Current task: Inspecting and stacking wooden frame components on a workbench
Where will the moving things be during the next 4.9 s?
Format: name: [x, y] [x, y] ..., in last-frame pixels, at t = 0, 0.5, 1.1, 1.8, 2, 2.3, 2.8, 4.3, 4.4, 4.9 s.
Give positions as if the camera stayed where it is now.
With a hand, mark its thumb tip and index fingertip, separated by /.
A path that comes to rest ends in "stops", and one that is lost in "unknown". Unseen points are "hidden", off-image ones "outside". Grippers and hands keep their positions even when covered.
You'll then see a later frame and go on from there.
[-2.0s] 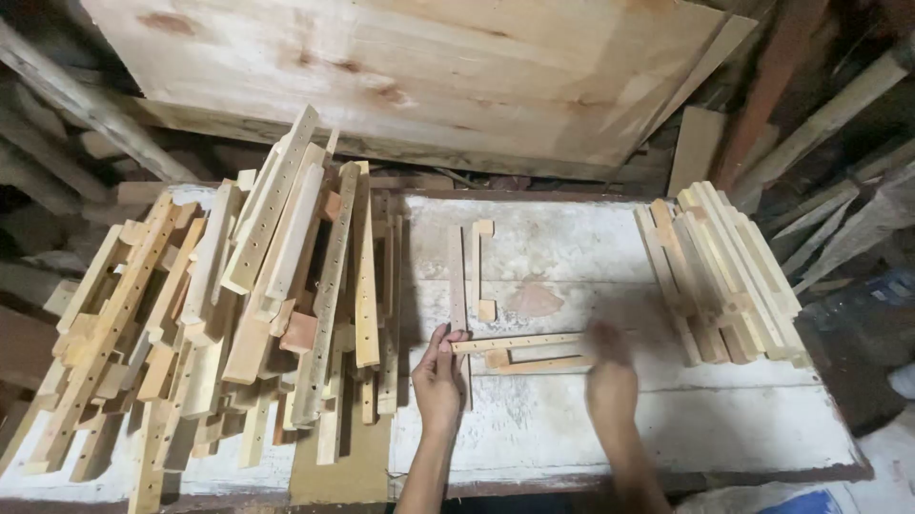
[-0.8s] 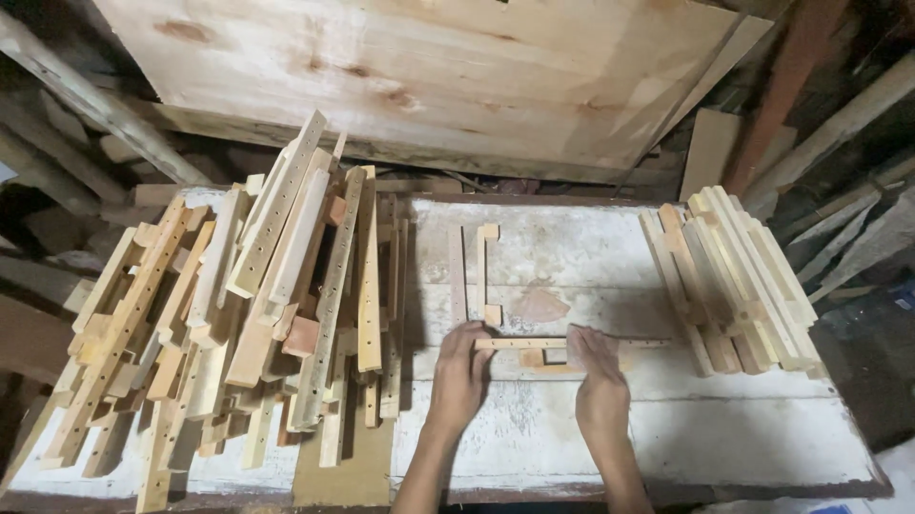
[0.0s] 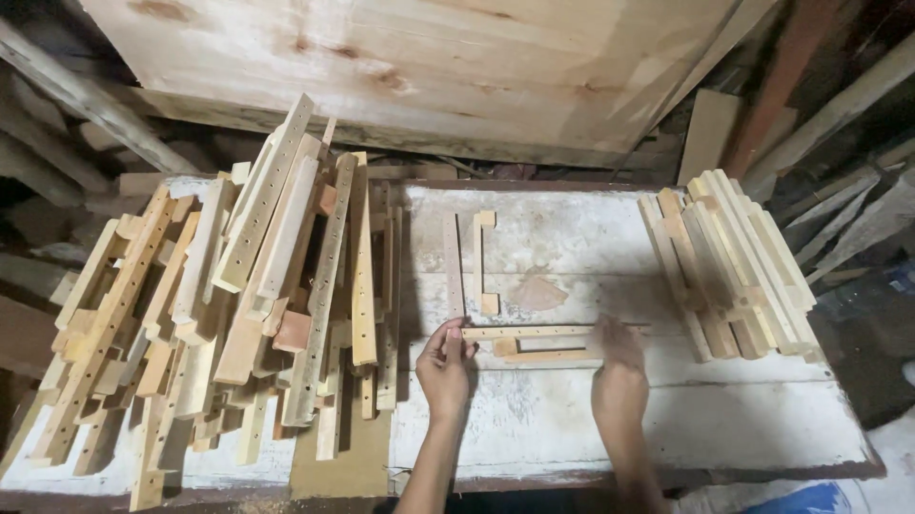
drilled wooden rail with attached handle: [549, 336] [549, 337] [550, 335] [554, 336] [546, 337] [557, 337] [560, 336] [558, 336] [583, 337] [573, 336]
folded square sandpaper with white backing: [612, 338] [617, 339] [599, 336] [503, 350] [575, 340] [507, 343] [512, 348] [505, 345] [544, 339] [532, 339]
right hand: [622, 365]/[604, 319] [630, 362]/[606, 323] [601, 368]/[600, 362] [514, 385]/[483, 341] [594, 369]/[564, 327] [520, 372]/[487, 335] [527, 383]/[494, 341] [522, 380]/[484, 339] [568, 370]/[529, 333] [559, 377]/[517, 330]

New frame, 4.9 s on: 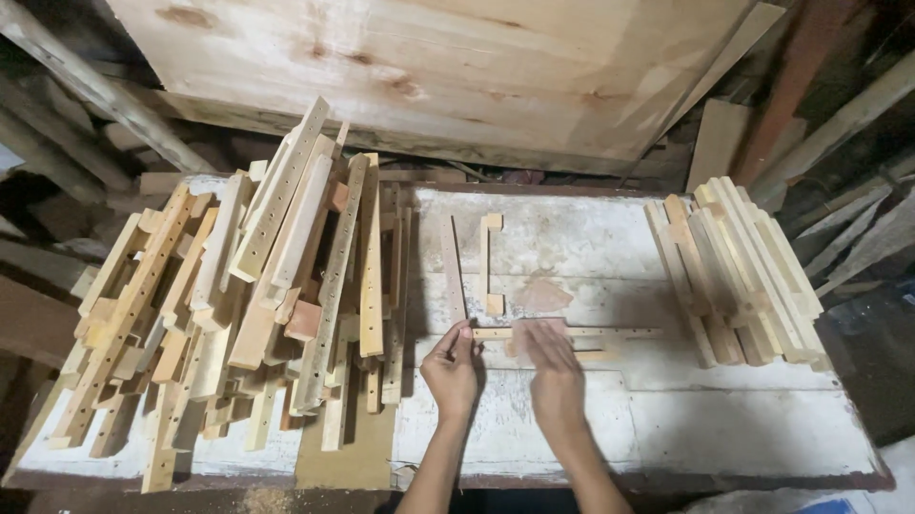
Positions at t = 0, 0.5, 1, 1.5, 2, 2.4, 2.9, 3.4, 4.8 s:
drilled wooden rail with attached handle: [576, 336] [570, 336] [566, 335] [563, 335] [563, 335] [585, 335] [565, 334] [566, 338] [699, 269]
folded square sandpaper with white backing: [536, 338] [528, 342] [519, 342] [504, 343] [508, 342] [547, 339] [593, 332] [610, 328] hidden
left hand: [467, 330]/[468, 321] [468, 329]/[470, 320] [466, 330]/[469, 322] [467, 330]/[468, 322] [467, 330]/[468, 323] [468, 330]/[469, 323] [487, 327]/[489, 315] [490, 343]/[492, 323] [670, 268]/[670, 244]
right hand: [562, 377]/[521, 329] [553, 379]/[511, 335] [541, 382]/[503, 335] [524, 379]/[488, 336] [523, 377]/[490, 336] [565, 374]/[528, 330] [611, 365]/[580, 318] [618, 348]/[599, 317] [738, 356]/[746, 359]

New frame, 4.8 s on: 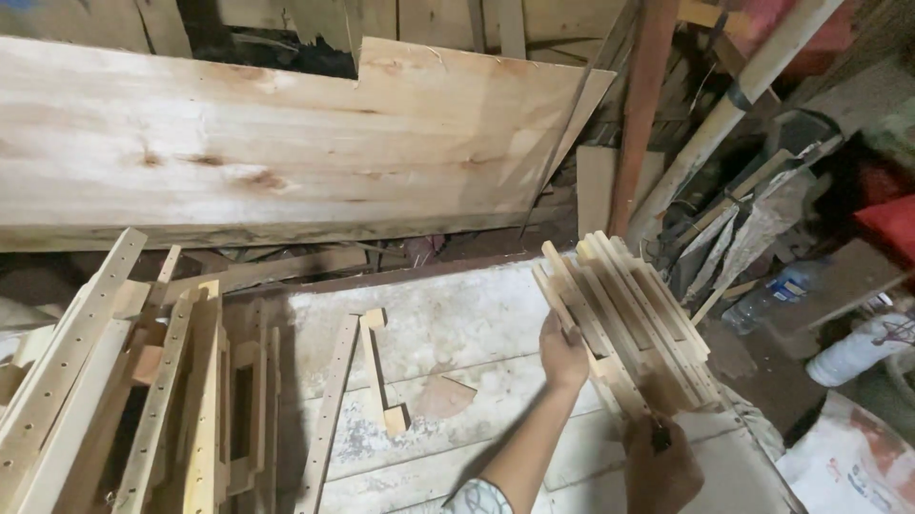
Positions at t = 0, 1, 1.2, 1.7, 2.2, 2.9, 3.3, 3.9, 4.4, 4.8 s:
pinkish drilled wooden strip: [327, 421] [319, 419] [309, 431] [433, 479] [438, 479] [425, 481] [424, 477] [414, 483] [417, 477] [421, 474]
folded square sandpaper with white backing: hidden [382, 499] [372, 488] [450, 469] [374, 483] [473, 459] [373, 489] [441, 462] [424, 468] [361, 495]
left hand: [570, 331]/[565, 305] [334, 492]/[311, 456] [327, 494]/[312, 457] [367, 499]/[344, 479] [319, 488]/[341, 474] [323, 497]/[326, 480] [324, 500]/[322, 478] [318, 491]/[326, 478] [316, 494]/[327, 479] [321, 490]/[334, 478]
right hand: [650, 415]/[659, 415] [374, 484]/[371, 463] [360, 472]/[358, 460] [450, 452]/[448, 443] [391, 489]/[346, 474] [496, 485]/[452, 445] [386, 512]/[343, 489] [452, 478]/[412, 453] [447, 489]/[395, 457] outside/[327, 494]

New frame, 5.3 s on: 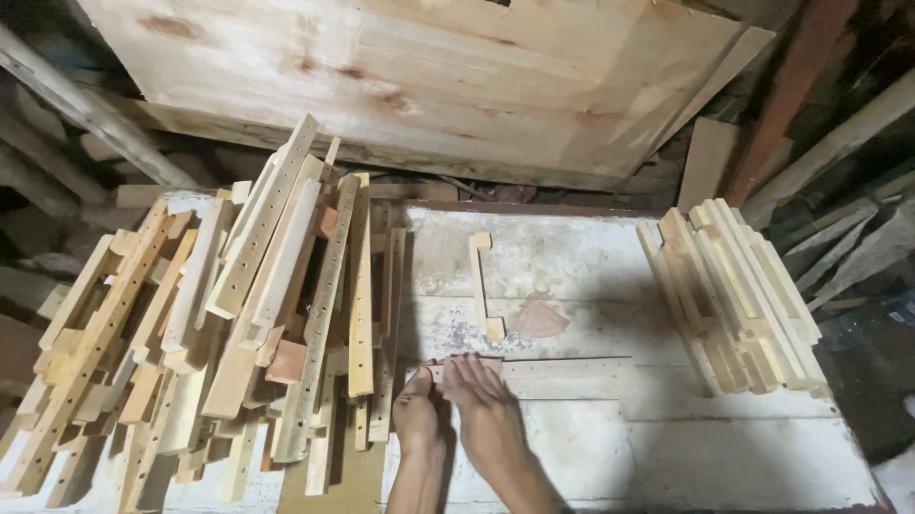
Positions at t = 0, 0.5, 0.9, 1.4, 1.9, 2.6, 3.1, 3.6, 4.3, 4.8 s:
folded square sandpaper with white backing: [476, 374] [569, 310] [514, 291] stops
worn rounded sandpaper scrap: [539, 320] [539, 320] [531, 323] [471, 365] [471, 362] [596, 362] [584, 362] [536, 357] [504, 360] [494, 360]
left hand: [427, 374]/[428, 363] [423, 373]/[426, 361] [422, 368]/[429, 359] [422, 367]/[428, 360] [428, 367]/[432, 359] [431, 371]/[434, 362] [428, 369]/[434, 360] [440, 368]/[448, 363] [441, 371]/[442, 357] [440, 370]/[436, 355]
right hand: [468, 392]/[445, 366] [584, 304]/[582, 301] [531, 325]/[547, 306] [514, 401]/[464, 366] [488, 403]/[457, 363] [608, 404]/[593, 351] [608, 408]/[576, 360] [556, 383]/[522, 346] [550, 417]/[493, 353] [536, 403]/[487, 354]

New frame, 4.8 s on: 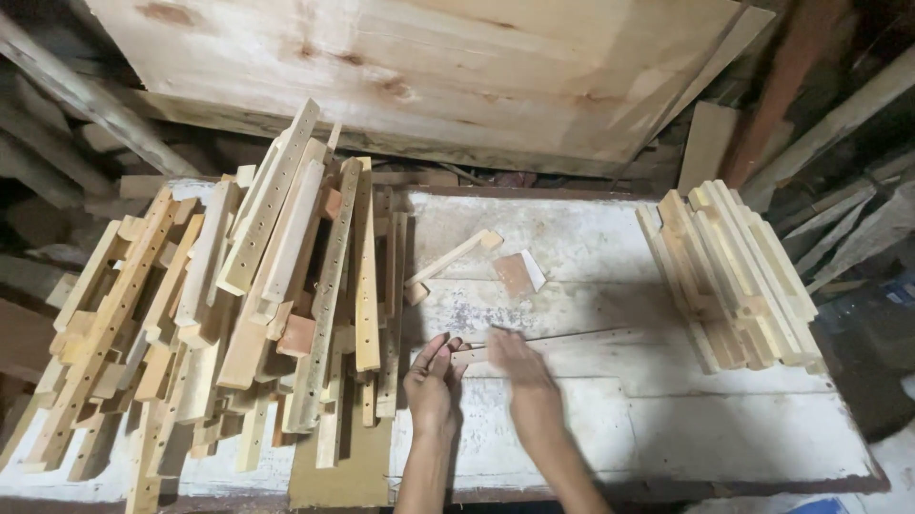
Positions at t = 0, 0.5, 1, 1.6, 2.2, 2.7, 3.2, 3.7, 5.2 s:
worn rounded sandpaper scrap: [499, 341] [481, 343] [477, 343] [515, 340] [597, 346] [633, 343] [624, 344] [601, 346] [461, 345]
right hand: [540, 383]/[492, 336] [518, 390]/[476, 337] [521, 397]/[471, 346] [555, 403]/[508, 332] [611, 393]/[591, 336] [633, 365]/[626, 324] [627, 382]/[620, 338] [610, 378]/[599, 333] [489, 397]/[453, 352]

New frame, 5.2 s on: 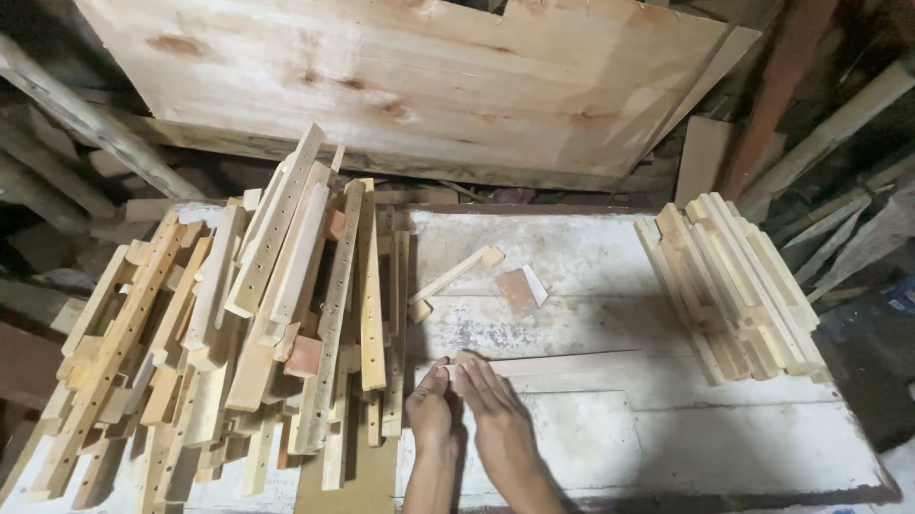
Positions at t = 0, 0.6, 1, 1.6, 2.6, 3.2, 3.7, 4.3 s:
worn rounded sandpaper scrap: [466, 361] [516, 357] [483, 361] [619, 361] [512, 358] [566, 357] [515, 359] [533, 357]
right hand: [495, 413]/[458, 368] [555, 417]/[506, 359] [515, 412]/[472, 367] [626, 400]/[609, 355] [552, 409]/[503, 360] [590, 403]/[561, 353] [548, 415]/[504, 363] [572, 417]/[527, 358]

